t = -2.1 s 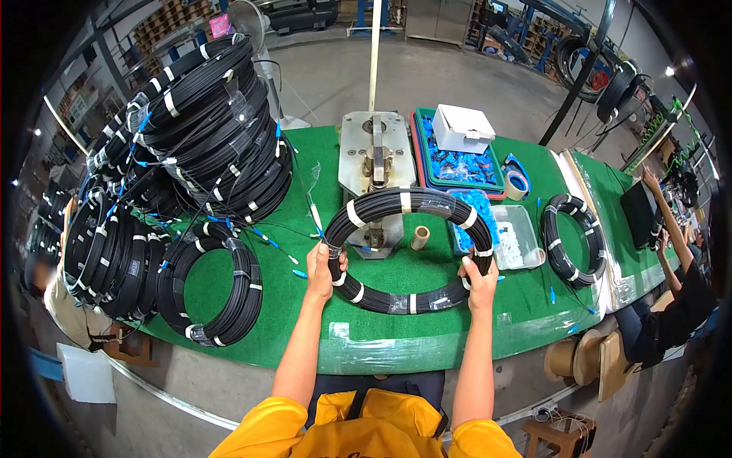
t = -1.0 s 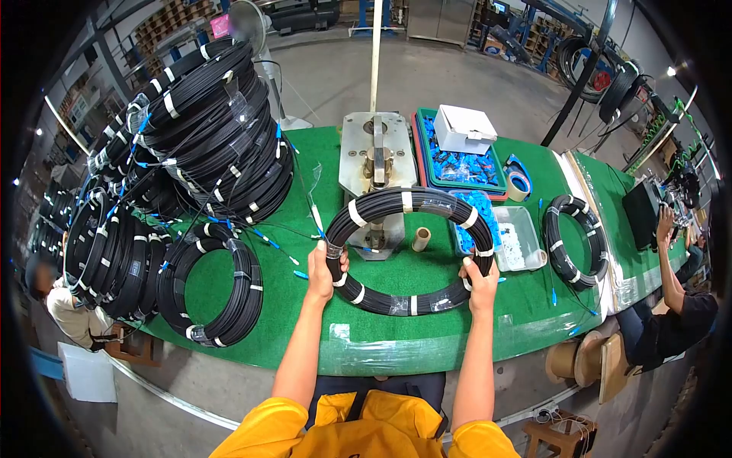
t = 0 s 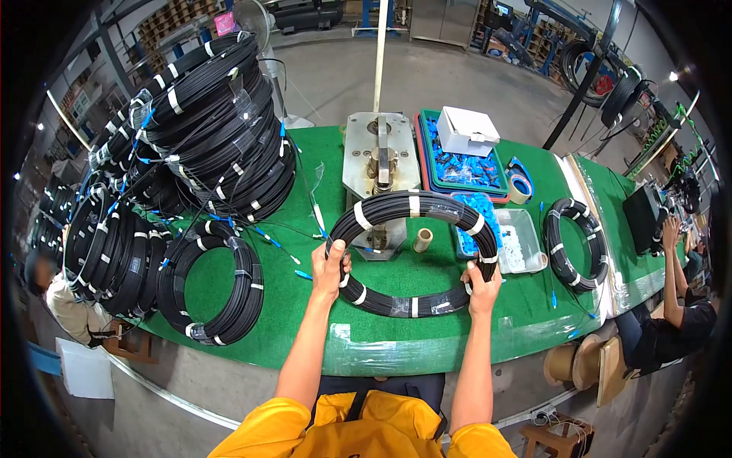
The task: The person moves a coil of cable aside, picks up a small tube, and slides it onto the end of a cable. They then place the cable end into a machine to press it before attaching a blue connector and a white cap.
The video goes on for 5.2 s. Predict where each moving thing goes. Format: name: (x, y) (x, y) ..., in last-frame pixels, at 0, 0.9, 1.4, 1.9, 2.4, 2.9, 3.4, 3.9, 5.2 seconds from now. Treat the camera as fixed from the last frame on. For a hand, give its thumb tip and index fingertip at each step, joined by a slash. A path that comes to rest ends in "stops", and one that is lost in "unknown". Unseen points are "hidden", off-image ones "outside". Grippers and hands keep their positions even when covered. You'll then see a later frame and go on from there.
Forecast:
black cable coil with white tape bands: (412, 254) (413, 256) (439, 285) (506, 317) (589, 263) (582, 241) stops
small cardboard tube of clear film: (422, 240) (422, 240) (422, 240) (422, 240) (422, 240) (422, 240) (422, 240) (422, 240) (420, 287)
left hand: (340, 240)/(345, 250) (354, 265)/(346, 258) (365, 304)/(352, 276) (445, 324)/(430, 270) (559, 244)/(555, 210) (564, 211)/(558, 200) (563, 212)/(555, 200) (547, 219)/(544, 216) (407, 307)/(404, 278)
right hand: (469, 263)/(475, 256) (467, 281)/(474, 275) (493, 330)/(511, 306) (541, 365)/(563, 338) (609, 314)/(620, 301) (603, 269)/(610, 265) (604, 270)/(611, 269) (588, 280)/(598, 271) (418, 298)/(433, 273)

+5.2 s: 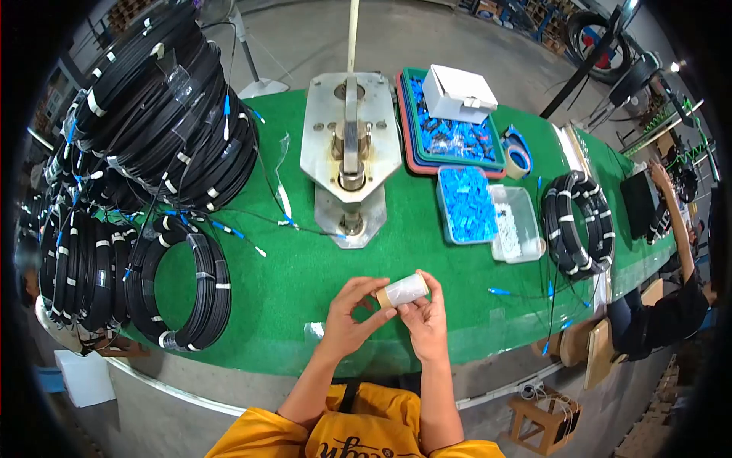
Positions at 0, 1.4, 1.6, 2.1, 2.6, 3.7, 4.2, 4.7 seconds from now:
small cardboard tube of clear film: (403, 291) (383, 324) (385, 322) (383, 322) (385, 323) (390, 330) stops
left hand: (388, 314)/(383, 280) (372, 332)/(372, 326) (373, 330)/(372, 326) (374, 330)/(373, 326) (369, 326)/(370, 319) (375, 332)/(378, 328) (378, 334)/(381, 330) (376, 329)/(374, 327)
right hand: (400, 305)/(418, 272) (391, 339)/(397, 332) stops

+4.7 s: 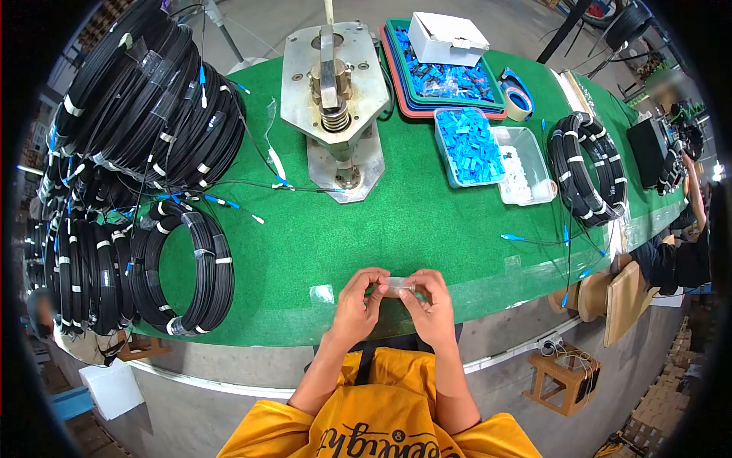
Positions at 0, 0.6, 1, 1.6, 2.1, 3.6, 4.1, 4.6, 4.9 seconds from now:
small cardboard tube of clear film: (397, 286) (419, 282) (449, 272) (554, 219) stops
left hand: (384, 285)/(382, 283) (397, 280)/(398, 269) (433, 276)/(436, 268) (531, 250)/(547, 214) (539, 241)/(550, 210) (361, 297)/(334, 269) (246, 329)/(240, 319) (161, 317)/(149, 328) (172, 318)/(155, 315)
right hand: (402, 293)/(406, 281) (415, 296)/(430, 267) (445, 283)/(459, 259) (551, 224)/(563, 217) (553, 218)/(565, 213) (418, 275)/(436, 244) (305, 290)/(307, 261) (196, 261)/(206, 222) (199, 257)/(207, 218)

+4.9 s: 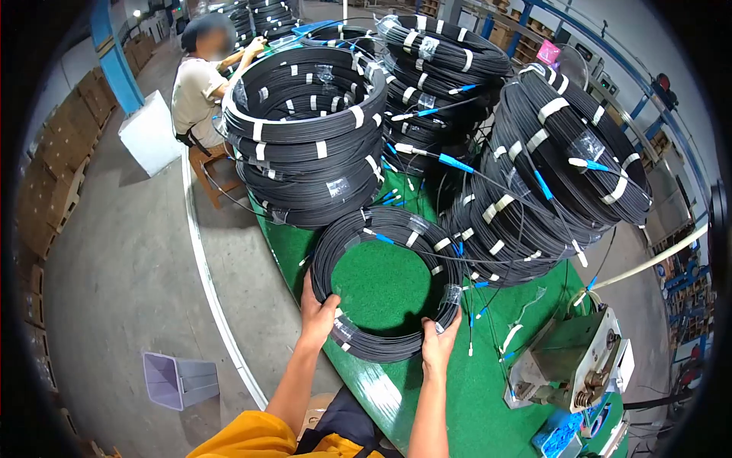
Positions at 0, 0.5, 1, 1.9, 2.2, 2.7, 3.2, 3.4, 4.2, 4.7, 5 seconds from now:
black cable coil with white tape bands: (385, 284) (388, 289) (406, 408) (438, 446) (441, 445) (446, 432) (441, 437) (443, 438) stops
left hand: (335, 301)/(317, 266) (336, 312)/(317, 276) (346, 421)/(329, 402) (408, 438)/(402, 419) (414, 439)/(399, 422) (471, 404)/(485, 385) (455, 412)/(456, 386) (490, 415)/(501, 392) (463, 416)/(464, 390) (506, 423)/(507, 403) (508, 407)/(505, 400)
right hand: (425, 319)/(457, 305) (430, 329)/(457, 311) (437, 447)/(468, 429) outside outside outside (487, 446)/(512, 431) (486, 453)/(515, 449) (501, 433)/(516, 421) (515, 422)/(521, 418) (516, 422)/(516, 419)

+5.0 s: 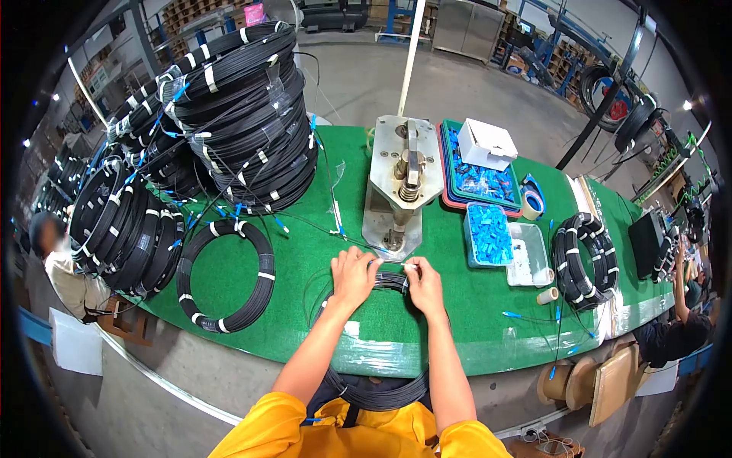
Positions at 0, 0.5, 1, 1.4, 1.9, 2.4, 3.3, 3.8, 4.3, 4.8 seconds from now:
black cable coil with white tape bands: (377, 340) (380, 334) (375, 327) stops
left hand: (379, 262)/(373, 261) (378, 254)/(368, 255) (374, 234)/(364, 233) (380, 236)/(365, 245) (378, 235)/(365, 241) (376, 236)/(364, 243) (375, 234)/(365, 244) (376, 234)/(365, 243) (377, 235)/(366, 243) (373, 234)/(366, 237)
right hand: (408, 267)/(408, 264) (407, 257)/(408, 254) (403, 243)/(401, 241) (403, 238)/(400, 242) (405, 238)/(402, 249) (405, 239)/(403, 245) (406, 238)/(405, 240) (407, 237)/(406, 246) stops

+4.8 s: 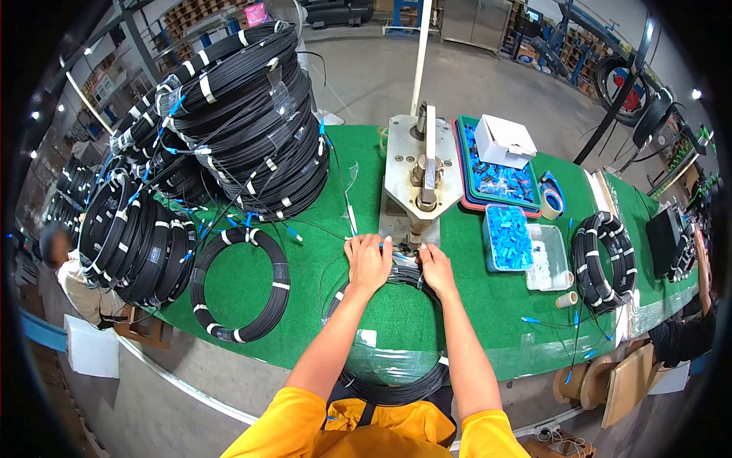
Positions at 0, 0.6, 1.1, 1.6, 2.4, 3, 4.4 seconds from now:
left hand: (389, 241)/(382, 244) (393, 249)/(395, 242) (399, 251)/(400, 248) stops

